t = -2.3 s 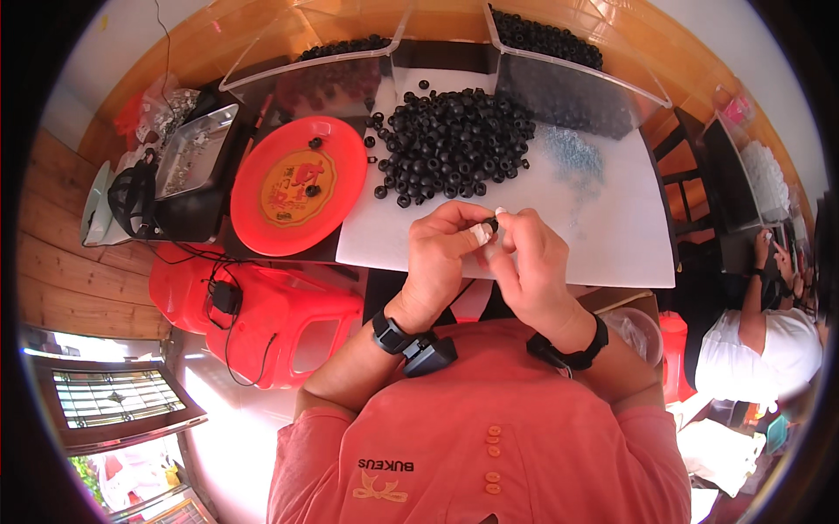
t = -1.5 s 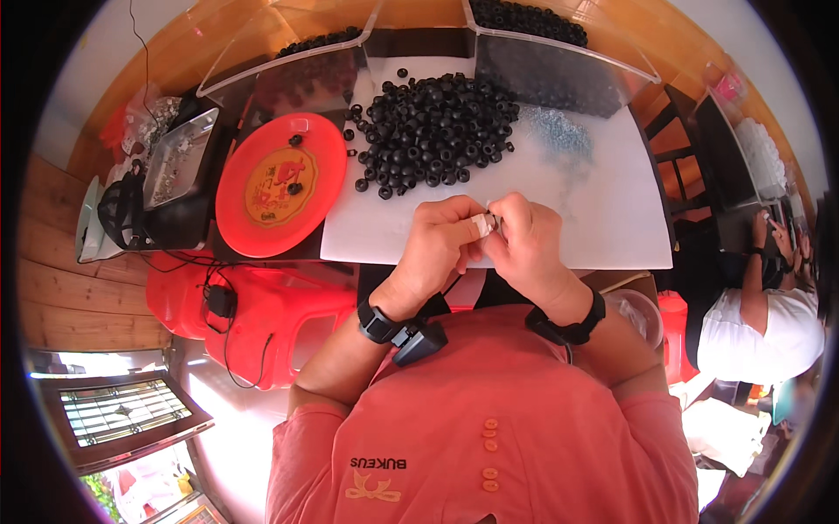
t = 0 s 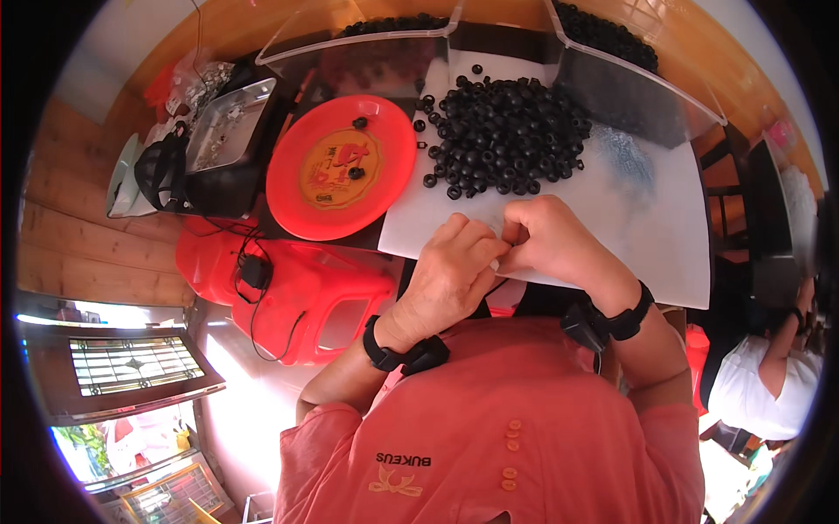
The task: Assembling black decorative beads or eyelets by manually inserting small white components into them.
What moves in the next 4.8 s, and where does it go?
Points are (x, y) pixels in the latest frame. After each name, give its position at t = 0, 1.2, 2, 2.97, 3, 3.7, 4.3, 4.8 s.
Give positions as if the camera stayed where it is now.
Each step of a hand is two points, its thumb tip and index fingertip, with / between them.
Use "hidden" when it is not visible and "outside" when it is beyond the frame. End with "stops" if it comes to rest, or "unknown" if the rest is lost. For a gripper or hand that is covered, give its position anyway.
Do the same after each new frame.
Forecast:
black round bead: hidden (500, 242) (522, 238) hidden hidden (379, 177) stops
black round bead: (454, 193) (454, 193) (454, 193) (433, 191) (433, 193) (488, 227) stops
left hand: (485, 262)/(501, 249) (496, 246)/(495, 238) (509, 243)/(520, 234) (429, 197)/(430, 190) (429, 197)/(432, 191) (477, 232)/(485, 218) (467, 240)/(485, 225) (462, 235)/(482, 217)
right hand: (501, 264)/(515, 248) (508, 237)/(510, 234) (569, 258)/(571, 244) (662, 247)/(669, 239) (661, 249)/(668, 241) (636, 246)/(644, 241) (626, 257)/(632, 253) (631, 263)/(625, 250)

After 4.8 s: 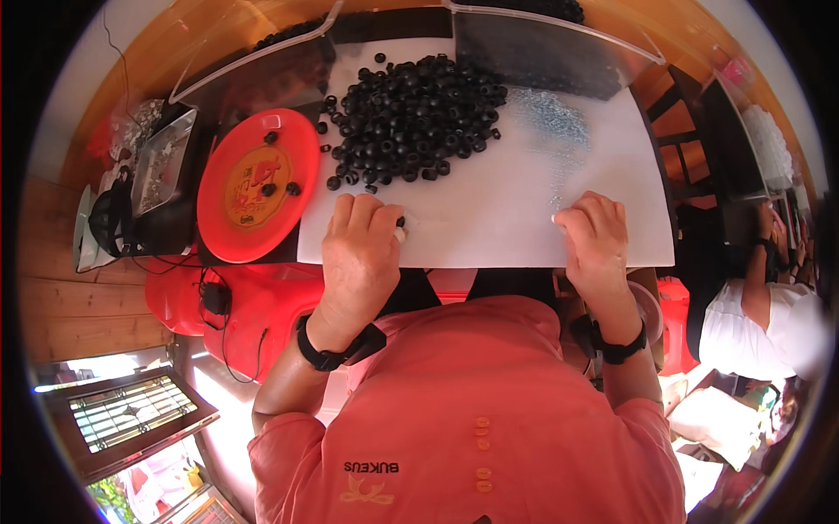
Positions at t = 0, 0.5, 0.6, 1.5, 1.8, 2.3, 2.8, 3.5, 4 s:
black round bead: (400, 221) (461, 226) (463, 226) (417, 220) (423, 221) (443, 226) (469, 201) (408, 186) (384, 180)
left hand: (379, 232)/(394, 210) (455, 235)/(466, 210) (454, 236)/(468, 211) (416, 226)/(420, 205) (421, 231)/(425, 211) (437, 237)/(446, 215) (465, 211)/(478, 191) (406, 195)/(411, 175) (384, 189)/(387, 167)
right hand: (573, 229)/(561, 217) (493, 218)/(490, 192) (485, 221)/(480, 192) (470, 161)/(455, 139) (454, 163)/(428, 127) (504, 142)/(495, 120) (474, 153)/(464, 131) (442, 196)/(440, 167) (460, 162)/(462, 145)

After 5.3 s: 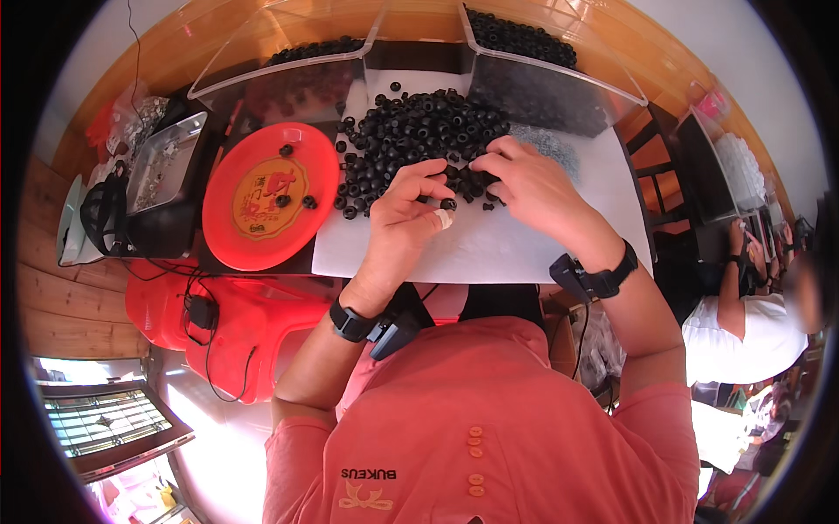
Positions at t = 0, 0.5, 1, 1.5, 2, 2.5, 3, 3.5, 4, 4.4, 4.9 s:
black round bead: (447, 206) (444, 210) (462, 235) (462, 227) (467, 231) (471, 234) (472, 232) (464, 226) stops
small black insert: hidden hidden hidden (499, 222) (498, 223) (505, 228) (492, 221) (471, 218) hidden hidden hidden
left hand: (447, 218)/(453, 195) (438, 228)/(444, 204) (454, 246)/(459, 226) (458, 235)/(462, 216) (462, 239)/(468, 221) (464, 242)/(472, 224) (464, 239)/(470, 224) (463, 233)/(468, 220) (460, 234)/(464, 221) stops
right hand: (496, 184)/(480, 168) (491, 216)/(492, 212) (497, 231)/(497, 222) (516, 224)/(504, 218) (521, 227)/(509, 218) (520, 230)/(513, 221) (505, 231)/(501, 213) (484, 226)/(478, 210) (475, 229)/(478, 222) (476, 231)/(478, 221) (481, 239)/(478, 221)

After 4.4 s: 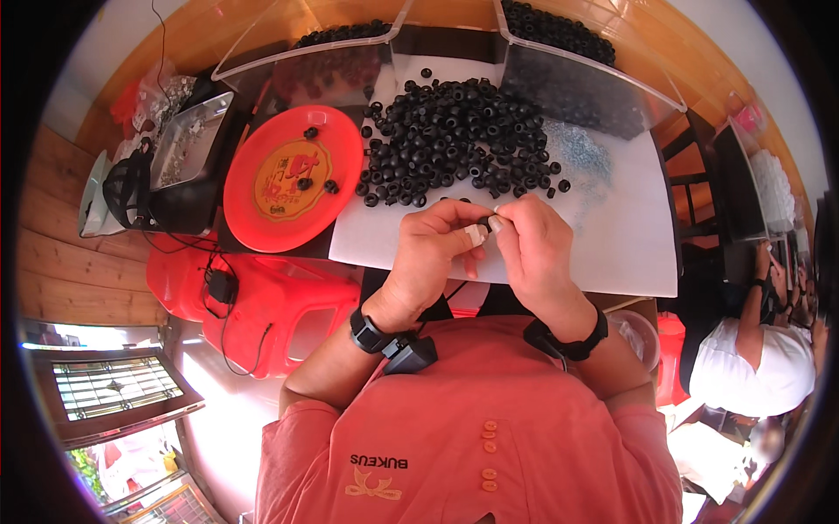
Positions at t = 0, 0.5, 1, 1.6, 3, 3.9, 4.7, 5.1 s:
black round bead: (485, 225) (489, 227) (483, 225) (495, 217) hidden (303, 126) stops
black round bead: hidden hidden hidden hidden hidden (539, 247) (508, 244) (504, 243)
left hand: (483, 228)/(489, 217) (482, 228)/(487, 219) (479, 225)/(485, 215) (486, 221)/(497, 220) (309, 162)/(303, 142) (519, 256)/(542, 237) (493, 248)/(511, 239) (487, 245)/(505, 231)
right hand: (500, 228)/(502, 218) (505, 236)/(502, 218) (488, 235)/(497, 226) (497, 225)/(507, 213) (614, 214)/(623, 212) (538, 256)/(545, 249) (585, 231)/(592, 230) (578, 243)/(588, 238)

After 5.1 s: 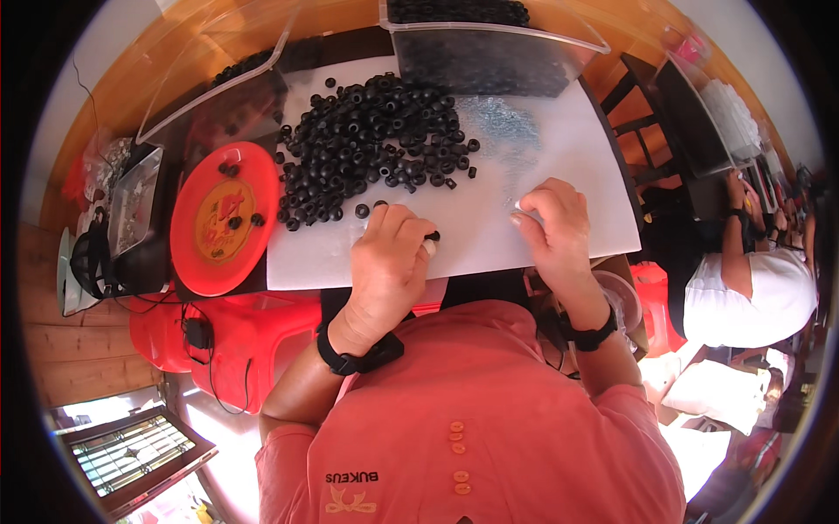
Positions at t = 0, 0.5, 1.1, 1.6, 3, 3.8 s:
black round bead: (434, 236) (437, 236) (430, 234) (406, 236) (391, 219) (403, 236)
left hand: (418, 242)/(431, 224) (433, 245)/(438, 223) (425, 244)/(434, 229) (400, 245)/(406, 227) (389, 225)/(391, 203) (403, 240)/(409, 223)
right hand: (518, 217)/(525, 210) (452, 234)/(461, 222) (452, 249)/(447, 232) (430, 189)/(437, 184) (417, 201)/(424, 197) (436, 219)/(441, 209)

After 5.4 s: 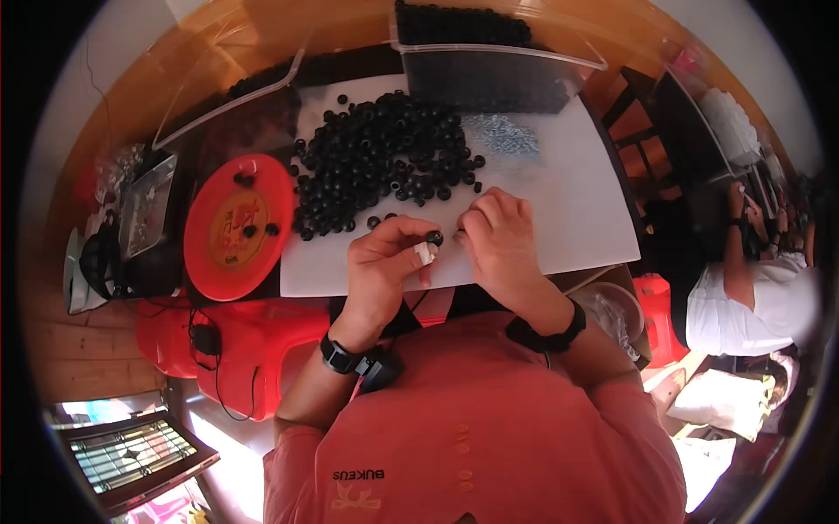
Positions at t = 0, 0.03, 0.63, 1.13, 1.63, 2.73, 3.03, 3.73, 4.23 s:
small black insert: (460, 232) (458, 231) (436, 221) (431, 223) (433, 226) (432, 227) hidden hidden hidden
right hand: (456, 239)/(458, 227) (456, 237)/(458, 226) (442, 224)/(444, 212) (435, 225)/(438, 214) (439, 229)/(442, 219) (438, 229)/(439, 222) (434, 223)/(437, 222) (439, 233)/(439, 226) (446, 234)/(437, 225)

